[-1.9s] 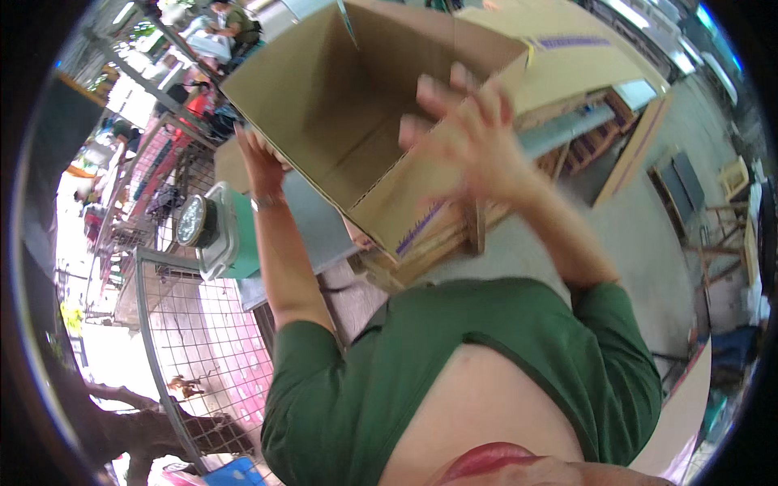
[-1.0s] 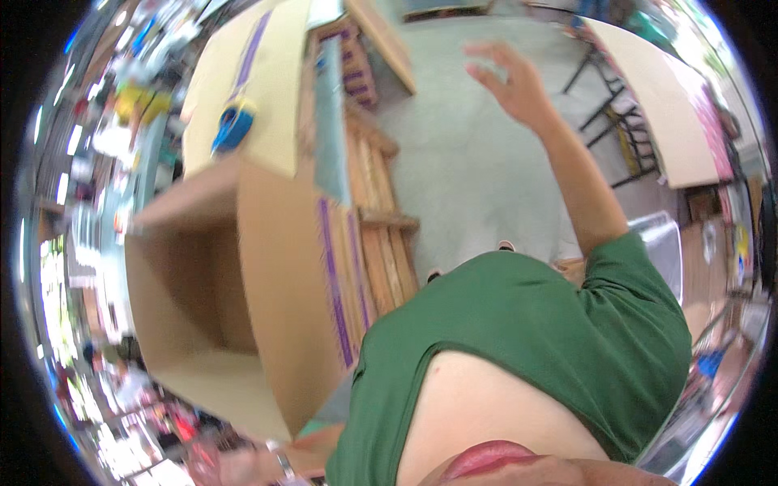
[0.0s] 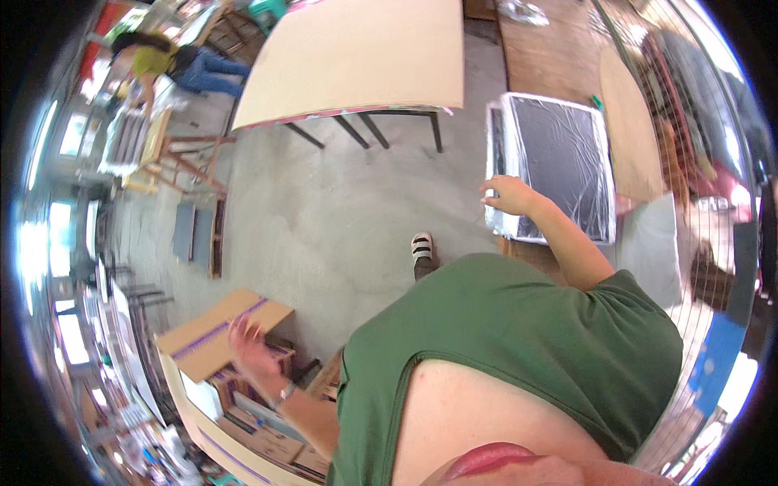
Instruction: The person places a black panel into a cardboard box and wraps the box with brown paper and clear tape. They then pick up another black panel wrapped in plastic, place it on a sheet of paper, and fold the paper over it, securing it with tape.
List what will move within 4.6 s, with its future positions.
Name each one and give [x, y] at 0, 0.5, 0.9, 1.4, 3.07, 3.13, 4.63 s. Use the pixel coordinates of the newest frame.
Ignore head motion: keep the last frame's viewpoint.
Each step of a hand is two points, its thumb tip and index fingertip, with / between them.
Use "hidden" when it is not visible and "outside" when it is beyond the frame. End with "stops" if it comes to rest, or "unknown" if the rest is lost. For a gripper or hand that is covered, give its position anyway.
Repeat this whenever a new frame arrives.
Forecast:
plastic-wrapped black panel bundle: [557, 168] [557, 168] [553, 164] [547, 163] [353, 68] [339, 59] [252, 23]
left hand: [237, 335]/[240, 321] [447, 183]/[452, 190] [495, 209]/[496, 218] [496, 178]/[494, 196] [302, 123]/[306, 119] [287, 112]/[289, 107] [198, 44]/[211, 32]
right hand: [484, 201]/[482, 192] [556, 254]/[549, 261] [564, 235]/[551, 235] [544, 234]/[530, 239] [454, 87]/[468, 93] [433, 67]/[448, 71] [347, 4]/outside

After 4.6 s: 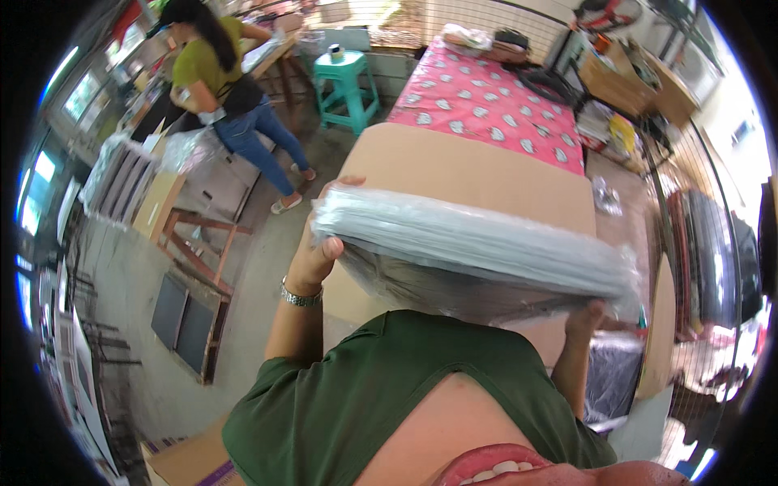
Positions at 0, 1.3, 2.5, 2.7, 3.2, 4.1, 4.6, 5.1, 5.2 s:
plastic-wrapped black panel bundle: [477, 255] [472, 283] [489, 248] [486, 243] [490, 248] [510, 246] [451, 234] stops
left hand: [344, 244]/[349, 181] [401, 275]/[396, 220] [402, 256]/[386, 195] [401, 251]/[383, 195] [399, 282]/[392, 247] [405, 291]/[399, 243] [407, 234]/[395, 241] [407, 226]/[389, 235] [411, 220]/[392, 230]
right hand: [603, 309]/[604, 275] [604, 285]/[603, 272] [585, 292]/[592, 269] [578, 279]/[587, 258] unknown

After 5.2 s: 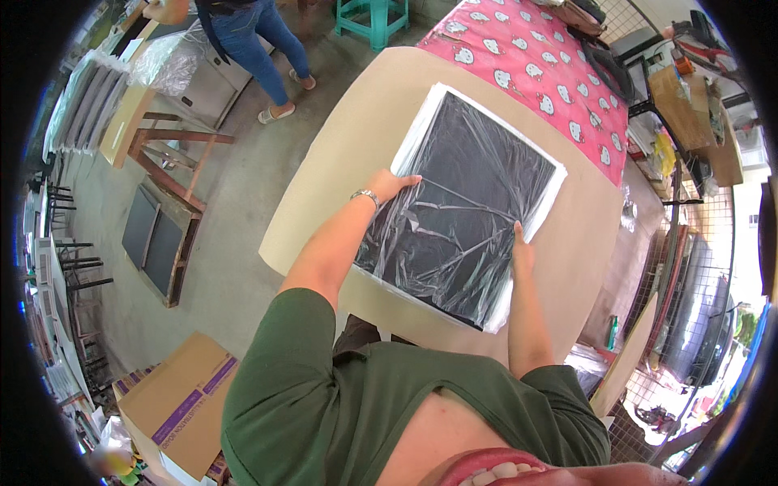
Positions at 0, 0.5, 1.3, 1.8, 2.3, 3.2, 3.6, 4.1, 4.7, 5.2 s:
plastic-wrapped black panel bundle: [459, 208] [456, 209] [455, 209] [452, 209] [441, 205] [414, 190] [414, 195] [404, 184] stops
brown wrapping paper sheet: [368, 152] [447, 212] [432, 215] [430, 216] [418, 215] [451, 213] [445, 229] [436, 218] [430, 213] [426, 209]
left hand: [418, 181]/[392, 183] [418, 181]/[387, 183] [424, 184]/[395, 186] [421, 183]/[393, 180] [425, 182]/[397, 178] [420, 184]/[391, 187] [422, 185]/[389, 189] [418, 185]/[386, 191] [382, 170]/[372, 172] [298, 185]/[289, 192]
right hand: [514, 227]/[513, 253] [552, 334]/[565, 343] [575, 349]/[579, 355] [562, 321]/[564, 321] [496, 269]/[500, 268] [420, 282]/[421, 273] [538, 231]/[547, 227] [505, 220]/[531, 208] unknown

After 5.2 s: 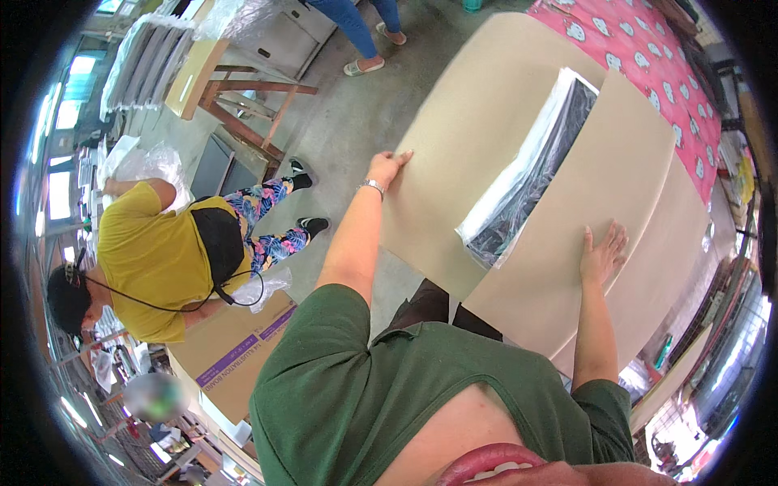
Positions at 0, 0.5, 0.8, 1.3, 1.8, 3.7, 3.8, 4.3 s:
brown wrapping paper sheet: [547, 200] [535, 197] [532, 220] [566, 231] [562, 232] [589, 259] [597, 244] [577, 274]
left hand: [409, 152]/[396, 157] [389, 153]/[368, 135] [372, 146]/[370, 133] [555, 290]/[545, 285] [538, 152]/[533, 142] [599, 255]/[603, 210] [602, 239]/[608, 197] [551, 338]/[544, 313]
right hand: [587, 232]/[616, 223] [586, 228]/[615, 220] [591, 231]/[621, 224] [597, 234]/[620, 225] [639, 270]/[643, 262] [472, 385]/[487, 384] [443, 448]/[445, 448] outside

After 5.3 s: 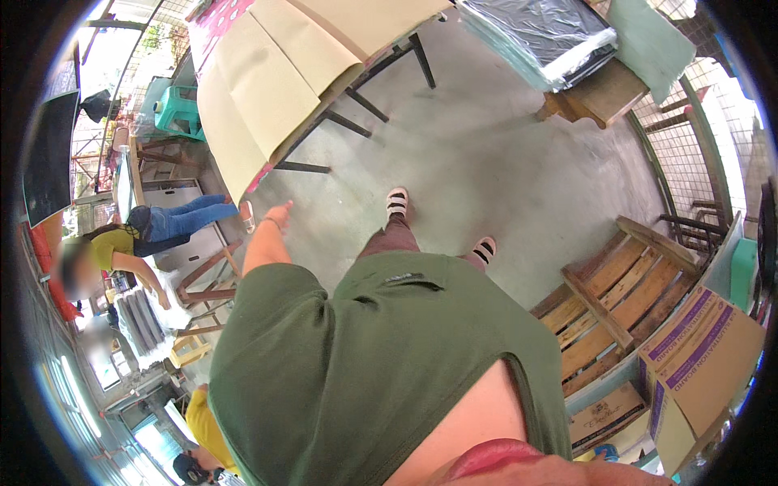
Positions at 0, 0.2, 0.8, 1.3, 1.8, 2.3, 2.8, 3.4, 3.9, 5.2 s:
brown wrapping paper sheet: [282, 73] [282, 73] [282, 73] [282, 73] [275, 71] [266, 67] [272, 76] [274, 66] [274, 57] [281, 72]
blue tape dispenser with clear tape: [601, 454] [601, 386] [430, 27] outside outside outside outside outside outside outside
left hand: [292, 201]/[287, 207] [284, 202]/[285, 206] [239, 151]/[243, 151] [239, 129]/[241, 130] [237, 104]/[241, 108] [247, 94]/[237, 96] [280, 77]/[259, 80] [305, 63]/[283, 65] [299, 70]/[278, 68] [287, 54]/[283, 46]
right hand: [614, 391]/[612, 393] [609, 383]/[608, 386] [452, 45]/[467, 29] [364, 10]/outside [311, 16]/[317, 17] [304, 34]/[304, 17] [272, 57]/[274, 54] [347, 55]/[353, 51] [289, 16]/[291, 7] outside

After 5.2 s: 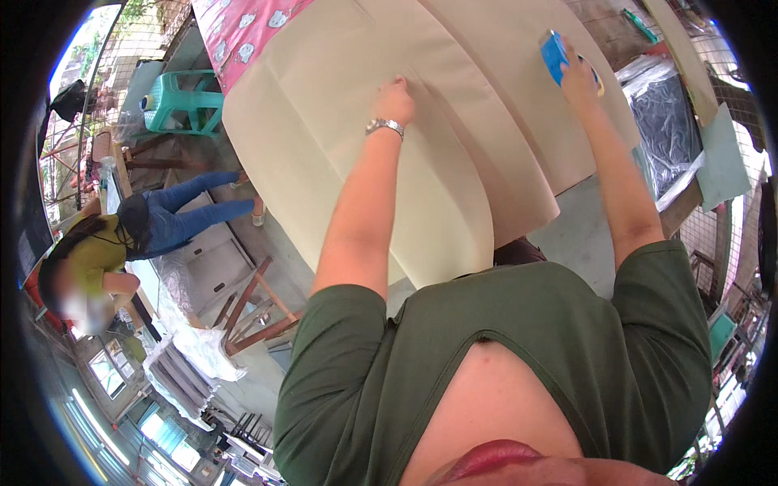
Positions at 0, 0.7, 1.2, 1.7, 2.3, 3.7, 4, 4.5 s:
brown wrapping paper sheet: [413, 134] [431, 154] [418, 145] [405, 136] [407, 161] [406, 160] [409, 156] [421, 167]
blue tape dispenser with clear tape: [565, 62] [420, 54] [515, 213] [463, 124] [414, 90] [591, 134] stops
left hand: [410, 93]/[398, 72] [411, 97]/[376, 46] unknown
right hand: [557, 69]/[562, 42] [387, 41]/[389, 26] [488, 185]/[505, 177] [468, 135]/[468, 100] [421, 113]/[418, 80] [508, 204]/[521, 167] [464, 210]/[472, 180] [468, 204]/[474, 174]

